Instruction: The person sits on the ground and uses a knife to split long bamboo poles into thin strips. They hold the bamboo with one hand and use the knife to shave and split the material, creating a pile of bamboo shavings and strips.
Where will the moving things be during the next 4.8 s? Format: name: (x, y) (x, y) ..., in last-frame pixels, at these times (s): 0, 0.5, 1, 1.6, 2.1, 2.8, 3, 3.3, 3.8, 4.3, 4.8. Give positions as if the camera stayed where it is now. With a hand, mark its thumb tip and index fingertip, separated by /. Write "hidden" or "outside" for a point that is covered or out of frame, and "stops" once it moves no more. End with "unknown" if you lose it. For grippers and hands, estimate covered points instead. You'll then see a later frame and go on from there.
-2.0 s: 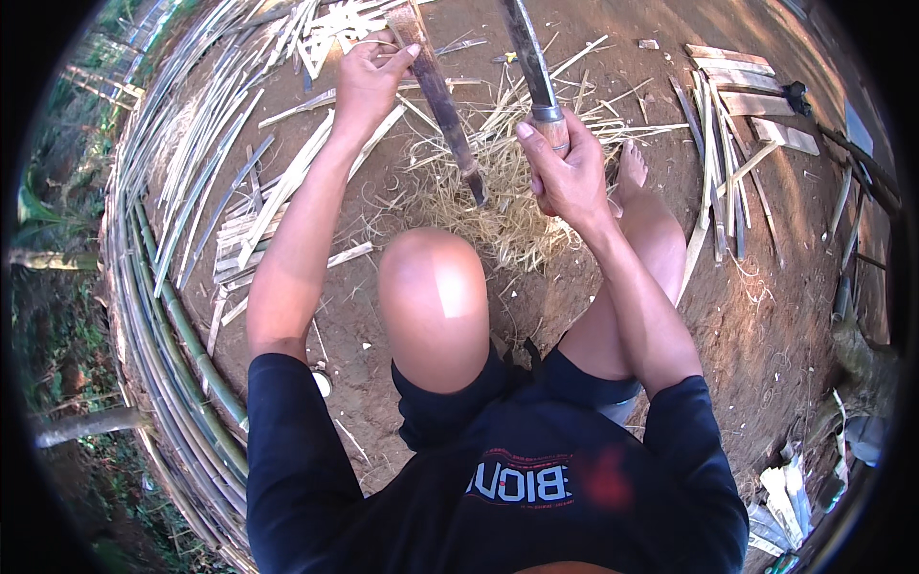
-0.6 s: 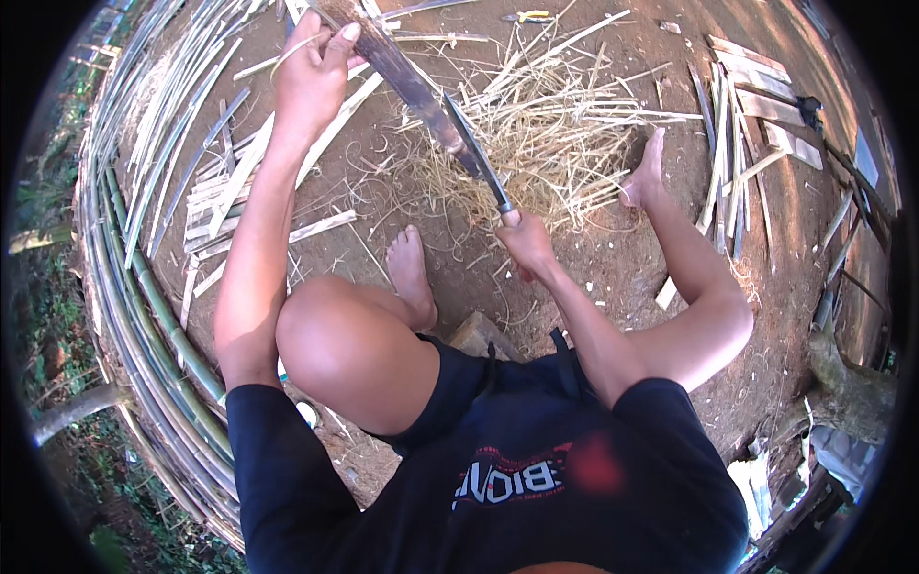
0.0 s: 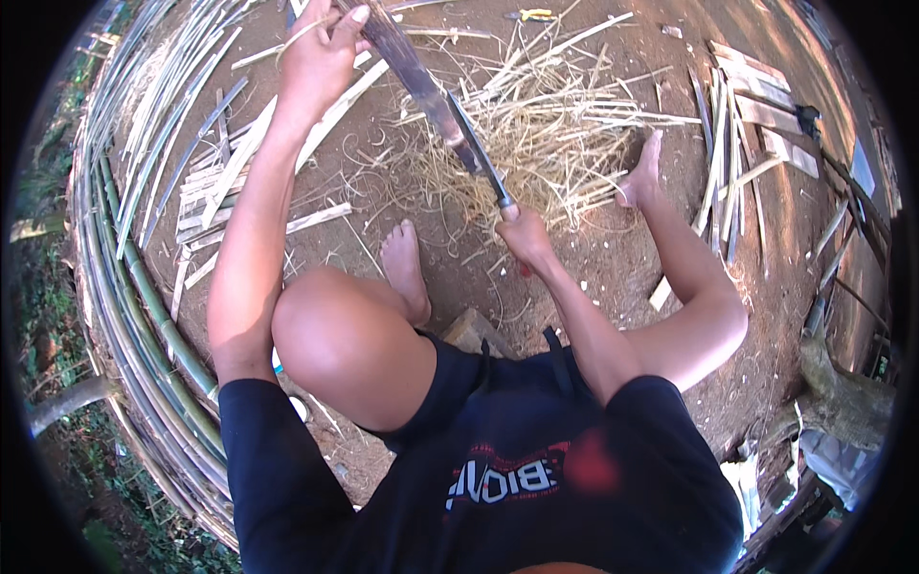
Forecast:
long knife with wooden handle: (487, 166) (494, 170) (507, 201) (496, 172) (513, 156) (487, 178) (496, 197) (507, 208) (507, 185) (495, 164) (484, 160)
left hand: outside outside outside outside outside outside outside outside (359, 5)/outside (382, 13)/outside (377, 17)/(362, 10)
right hand: (507, 219)/(508, 213) (509, 223)/(510, 220) (525, 243)/(532, 246) (498, 231)/(503, 227) (497, 232)/(502, 227) (502, 230)/(506, 231) (510, 248)/(514, 242) (520, 255)/(524, 255) (513, 243)/(517, 242) (502, 237)/(507, 232) (489, 232)/(490, 224)

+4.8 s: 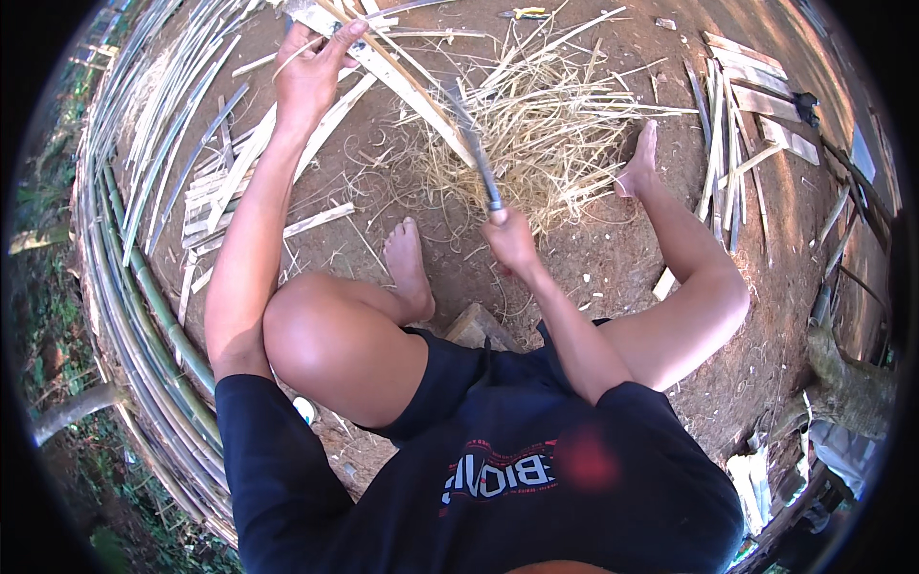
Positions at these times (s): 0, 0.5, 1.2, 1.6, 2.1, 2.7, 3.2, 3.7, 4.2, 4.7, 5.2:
long knife with wooden handle: (478, 158) (464, 168) (513, 191) (504, 200) (524, 205) (494, 200) (507, 155) (467, 72) (491, 75) (461, 92) (458, 86)
flat bamboo slat with one dark side: (396, 79) (367, 81) (305, 99) (427, 102) (492, 147) outside (385, 18) (396, 28) (399, 38) (404, 48) (417, 58)
left hand: (364, 26)/(350, 19) (337, 45)/(328, 51) (173, 56)/(181, 54) (355, 8)/(346, 6) (433, 232)/(469, 214) outside outside outside outside outside outside
right hand: (486, 228)/(487, 221) (485, 235)/(485, 235) (509, 218)/(532, 207) (454, 228)/(451, 238) (465, 185)/(449, 213) (501, 248)/(517, 235) (492, 231)/(501, 233) (457, 161)/(475, 169) (479, 173)/(491, 172) (486, 194)/(498, 193) (482, 192)/(490, 181)

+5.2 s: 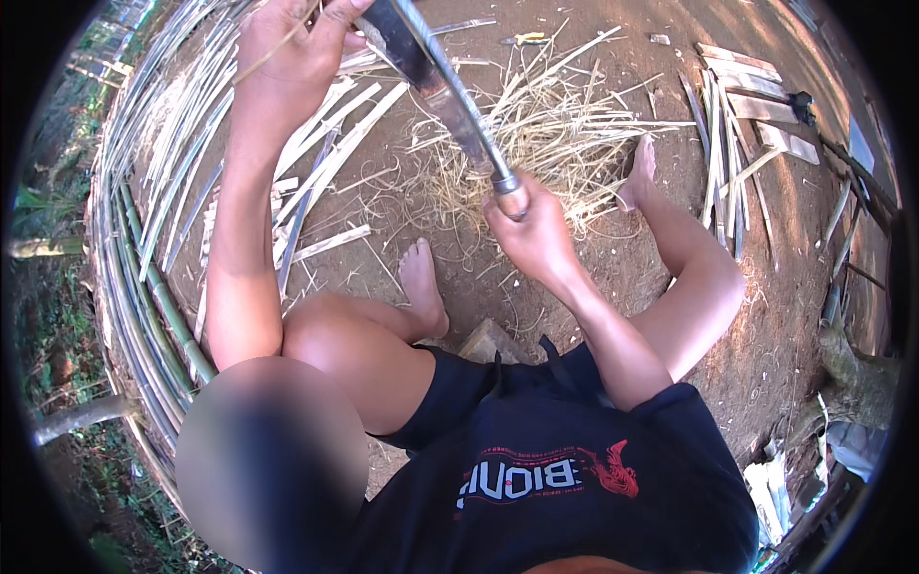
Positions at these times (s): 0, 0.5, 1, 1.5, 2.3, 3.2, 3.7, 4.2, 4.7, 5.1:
long knife with wooden handle: (465, 109) (523, 202) (501, 176) (404, 164) (455, 199) (487, 210) (480, 210) (480, 188) (318, 206) (318, 226)
flat bamboo slat with one dark side: (428, 83) (415, 76) (361, 81) (365, 117) (392, 144) (343, 173) (342, 173) (340, 166) (334, 160) (344, 168)
left hand: outside outside (261, 21)/(249, 8) (263, 71)/(260, 48) (251, 136)/(243, 116) (183, 197)/(173, 172) (172, 206)/(179, 187) (175, 184)/(175, 174) (213, 173)/(198, 170) (225, 181)/(208, 185)
right hand: (490, 205)/(497, 195) (537, 239)/(543, 239) (509, 226)/(516, 227) (445, 231)/(451, 224) (476, 265)/(484, 255) (494, 244)/(495, 241) (485, 254)/(489, 247) (480, 241)/(483, 240) (385, 269)/(400, 259) (414, 262)/(418, 257)

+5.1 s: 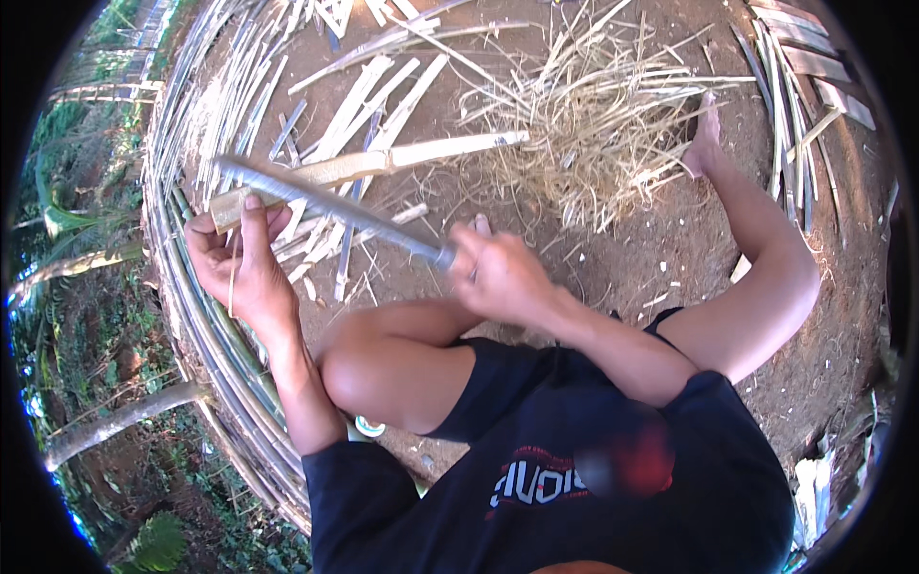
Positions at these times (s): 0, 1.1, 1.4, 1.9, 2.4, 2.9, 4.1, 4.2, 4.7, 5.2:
long knife with wooden handle: (362, 220) (492, 164) (515, 164) (539, 170) (479, 158) (422, 184) (489, 178) (538, 164) (555, 168) (527, 163)
flat bamboo slat with one dark side: (376, 162) (382, 164) (378, 165) (380, 155) (373, 150) (382, 159) (396, 150) (399, 145) (385, 156) (401, 158)
left hand: (250, 197)/(235, 204) (237, 205)/(219, 215) (227, 210)/(213, 220) (221, 197)/(206, 194) (222, 192)/(230, 187) (253, 204)/(249, 199) (235, 201)/(238, 193) (231, 197)/(238, 190) (225, 198)/(227, 195) (240, 212)/(230, 215)
right hand: (467, 249)/(471, 243) (533, 211)/(536, 211) (544, 204)/(546, 204) (555, 214)/(557, 215) (510, 218)/(515, 210) (498, 227)/(497, 220) (539, 222)/(538, 219) (559, 211)/(560, 209) (566, 206)/(568, 210) (557, 197)/(556, 196)

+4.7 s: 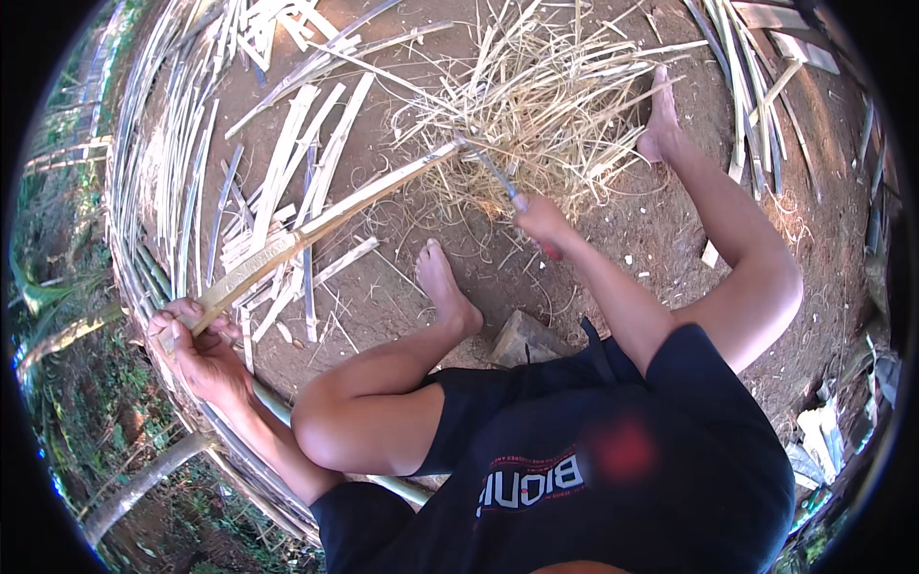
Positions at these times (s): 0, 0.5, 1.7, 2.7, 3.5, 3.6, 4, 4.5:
long knife with wooden handle: (501, 179) (470, 181) (495, 177) (481, 174) (465, 195) (497, 184) (393, 221) (489, 178)
left hand: (173, 321)/(174, 316) (188, 341)/(182, 340) (171, 315)/(169, 296) (176, 330)/(169, 309) (173, 328)/(167, 305) (167, 319)/(160, 296) (168, 323)/(161, 308) (169, 316)/(163, 303)
right hand: (518, 217)/(521, 221) (507, 212)/(506, 211) (515, 207)/(521, 217) (510, 214)/(512, 217) (505, 229)/(506, 229) (517, 223)/(518, 225) (452, 269)/(451, 258) (508, 219)/(509, 215)

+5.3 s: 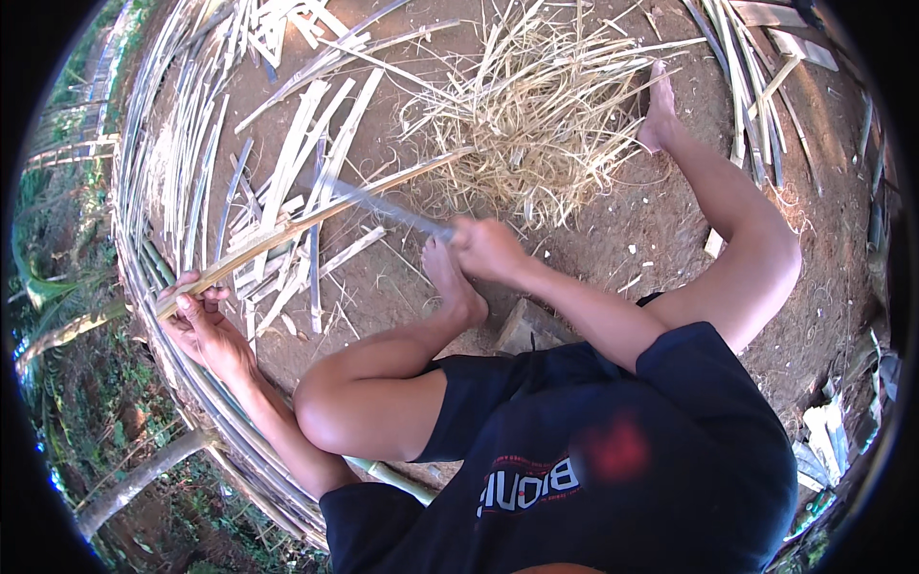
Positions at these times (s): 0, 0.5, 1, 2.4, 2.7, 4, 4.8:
long knife with wooden handle: (402, 215) (504, 182) (490, 180) (487, 143) (501, 116) (497, 123) (480, 52)
flat bamboo slat with one dark side: (309, 221) (316, 210) (315, 222) (353, 99) (496, 152) (252, 148) (303, 118)
left hand: (181, 300)/(175, 285) (177, 289)/(175, 275) (187, 305)/(182, 290) (211, 52)/(216, 44) (420, 310)/(383, 277) (129, 175)/(141, 159) (197, 87)/(194, 65)
right hand: (467, 242)/(465, 235) (522, 220)/(520, 215) (516, 223)/(515, 218) (450, 222)/(446, 223) (489, 166)/(495, 185) (492, 182)/(513, 152) (493, 150)/(501, 137)

